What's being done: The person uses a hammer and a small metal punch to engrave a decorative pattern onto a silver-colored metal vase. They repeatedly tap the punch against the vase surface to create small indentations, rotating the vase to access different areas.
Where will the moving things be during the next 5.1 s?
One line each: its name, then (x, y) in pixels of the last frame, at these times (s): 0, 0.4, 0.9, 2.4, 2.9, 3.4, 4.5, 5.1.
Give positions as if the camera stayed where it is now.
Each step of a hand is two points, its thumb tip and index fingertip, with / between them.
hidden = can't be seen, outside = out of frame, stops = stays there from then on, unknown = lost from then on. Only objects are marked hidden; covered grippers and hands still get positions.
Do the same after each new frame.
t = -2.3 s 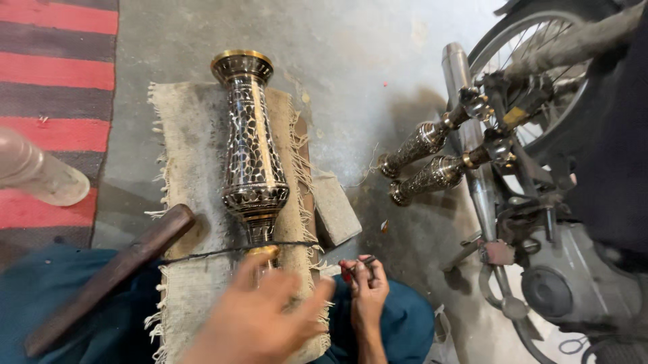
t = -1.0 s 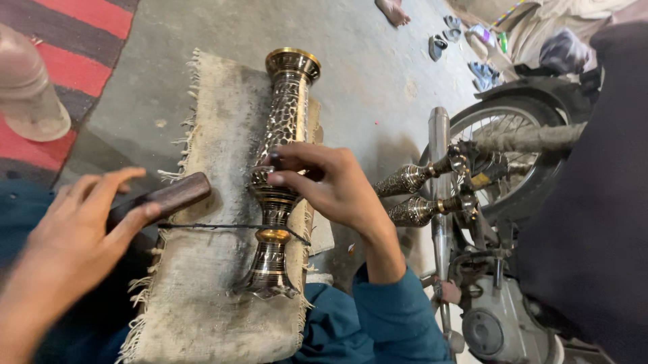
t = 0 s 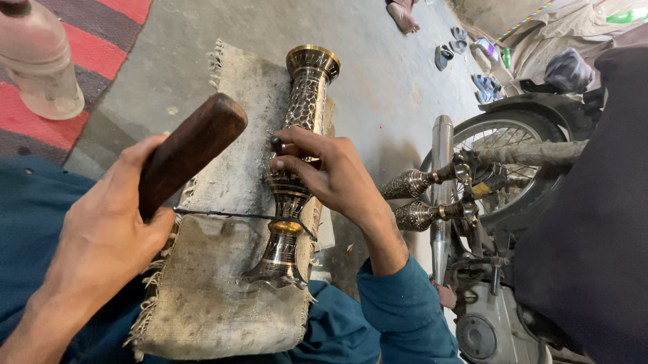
dark wooden hammer stick: (170, 172) (177, 174) (183, 168) (215, 164) (234, 165) (247, 159) (278, 157) (285, 152)
small metal punch: (277, 148) (281, 152) (281, 152) (299, 154) (309, 156) (313, 160) (327, 162) (330, 161)
left hand: (168, 209)/(154, 134) (175, 200)/(180, 123) (177, 197)/(183, 120) (201, 190)/(199, 112) (203, 189)/(231, 121) (213, 181)/(241, 117) (224, 176)/(272, 116) (240, 176)/(267, 109)
right hand: (284, 158)/(276, 136) (284, 160)/(278, 138) (286, 164)/(274, 144) (304, 164)/(297, 142) (309, 166)/(300, 143) (313, 170)/(307, 150) (329, 170)/(323, 145) (331, 175)/(329, 153)

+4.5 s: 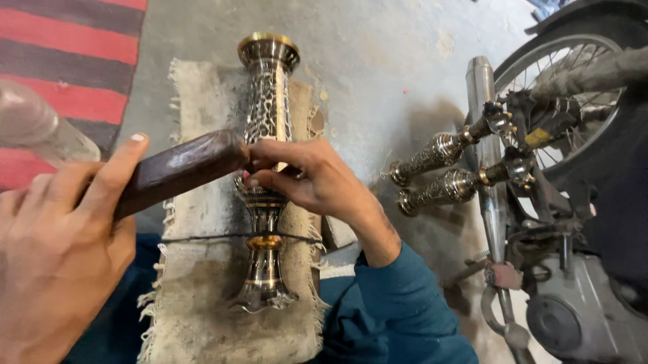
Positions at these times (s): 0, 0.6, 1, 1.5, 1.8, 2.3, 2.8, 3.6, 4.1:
dark wooden hammer stick: (132, 190) (137, 180) (138, 178) (161, 175) (175, 171) (178, 169) (182, 160) (201, 161) (114, 222)
small metal punch: (250, 168) (257, 165) (264, 165) (273, 167) (280, 166) (290, 166) (300, 165) (357, 221) (385, 249)
left hand: (124, 215)/(130, 139) (140, 211)/(130, 131) (138, 198)/(154, 128) (153, 195)/(164, 120) (153, 188)/(187, 129) (163, 191)/(192, 128) (175, 176)/(213, 115) (176, 177)/(230, 122) (134, 245)/(122, 194)
right hand: (256, 176)/(238, 150) (264, 181)/(251, 156) (270, 179)/(256, 152) (281, 181)/(269, 153) (286, 182)/(277, 158) (290, 182)/(284, 167) (299, 178)/(293, 164) (299, 182)/(295, 163) (380, 255)/(378, 247)

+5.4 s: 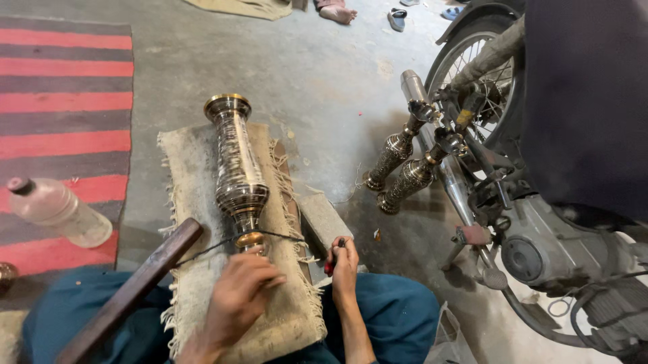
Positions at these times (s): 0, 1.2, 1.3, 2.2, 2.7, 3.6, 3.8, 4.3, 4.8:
dark wooden hammer stick: (132, 293) (132, 293) (132, 293) (146, 266) (132, 275) (132, 264) (138, 260) (136, 268) (105, 254)
small metal punch: (337, 249) hidden hidden (297, 270) (292, 321) (307, 211) (282, 182) (194, 158) (166, 174)
left hand: (287, 283)/(280, 277) (134, 202)/(131, 197) (142, 246)/(136, 225) (153, 285)/(136, 261) (143, 292)/(125, 269) (141, 286)/(131, 258) (147, 285)/(136, 255) (152, 293)/(134, 266) (140, 275)/(111, 248)

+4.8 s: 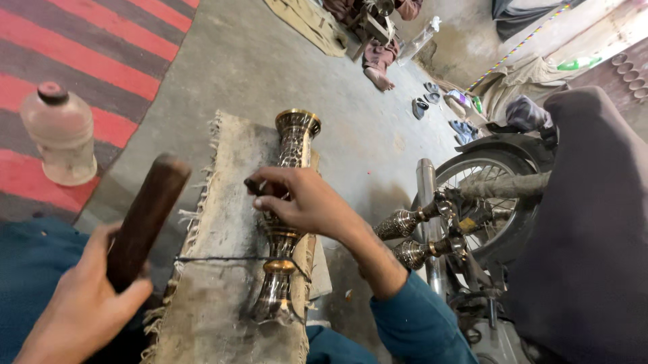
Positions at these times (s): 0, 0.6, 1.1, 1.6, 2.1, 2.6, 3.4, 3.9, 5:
dark wooden hammer stick: (137, 243) (165, 237) (169, 235) (172, 231) (172, 230) (162, 229) (181, 236) (178, 234) (196, 225)
small metal punch: (254, 188) (240, 197) (240, 198) (241, 200) (242, 204) (245, 203) (251, 205) (256, 203) (274, 204)
left hand: (148, 277)/(127, 229) (170, 268)/(152, 225) (174, 269)/(156, 212) (172, 267)/(163, 200) (170, 263)/(161, 199) (175, 262)/(151, 200) (176, 266)/(167, 202) (176, 262)/(169, 198) (190, 249)/(188, 184)
right hand: (258, 205)/(253, 184) (244, 210)/(239, 191) (244, 212)/(238, 194) (245, 215)/(240, 198) (248, 218)/(244, 201) (250, 216)/(244, 198) (253, 216)/(247, 197) (259, 216)/(254, 198) (278, 212)/(271, 195)

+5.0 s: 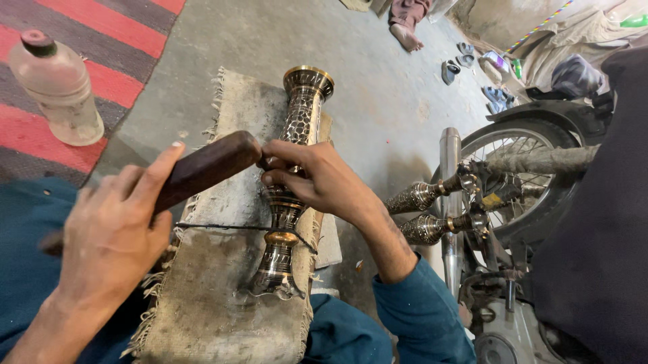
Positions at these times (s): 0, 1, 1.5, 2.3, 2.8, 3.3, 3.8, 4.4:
dark wooden hammer stick: (172, 185) (165, 177) (183, 174) (192, 179) (188, 173) (192, 165) (208, 173) (211, 165)
small metal punch: (264, 165) (278, 165) (284, 165) (296, 167) (303, 169) (307, 169) stops
left hand: (172, 212)/(161, 138) (181, 209)/(168, 134) (185, 207)/(189, 136) (194, 204)/(209, 138) (206, 198)/(218, 130) (212, 196)/(218, 125) (207, 195)/(234, 134) (215, 192)/(245, 128)
right hand: (269, 175)/(261, 154) (284, 179)/(277, 158) (291, 179)/(283, 157) (301, 183)/(294, 160) (307, 182)/(300, 159) (309, 183)/(302, 161) (312, 184)/(308, 158) (315, 184)/(308, 160)

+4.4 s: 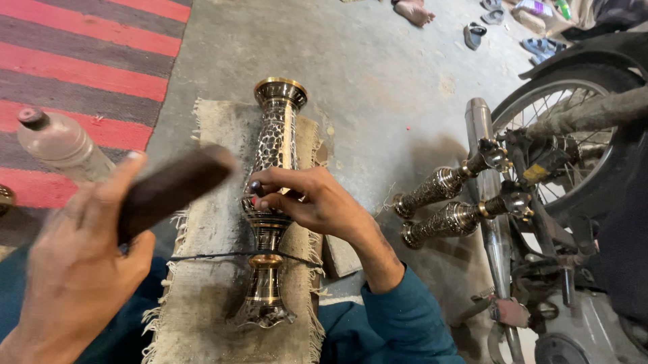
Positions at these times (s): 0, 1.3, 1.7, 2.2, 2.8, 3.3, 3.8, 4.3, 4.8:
engraved metal vase: (271, 197) (271, 197) (271, 197) (271, 197) (263, 191) (255, 198) stops
dark wooden hammer stick: (150, 204) (165, 200) (124, 231) (108, 275) (108, 275) (108, 275) (131, 256) (144, 232) (132, 212)
small metal punch: (256, 189) (278, 192) (364, 220) (354, 273) (348, 271) (305, 222) (215, 184) (210, 190) (209, 193)
left hand: (146, 234)/(145, 164) (157, 222)/(180, 154) (133, 263)/(127, 207) (231, 290)/(226, 248) (282, 336)/(272, 324) (170, 277)/(162, 263) (117, 294)/(105, 261) (118, 274)/(93, 220) (106, 265)/(77, 181)
right hand: (264, 203)/(249, 179) (282, 206)/(275, 185) (350, 228)/(351, 218) (353, 269)/(354, 264) (343, 269)/(346, 262) (295, 229)/(297, 210) (217, 199)/(212, 171) (215, 202)/(206, 174) (219, 205)/(203, 177)

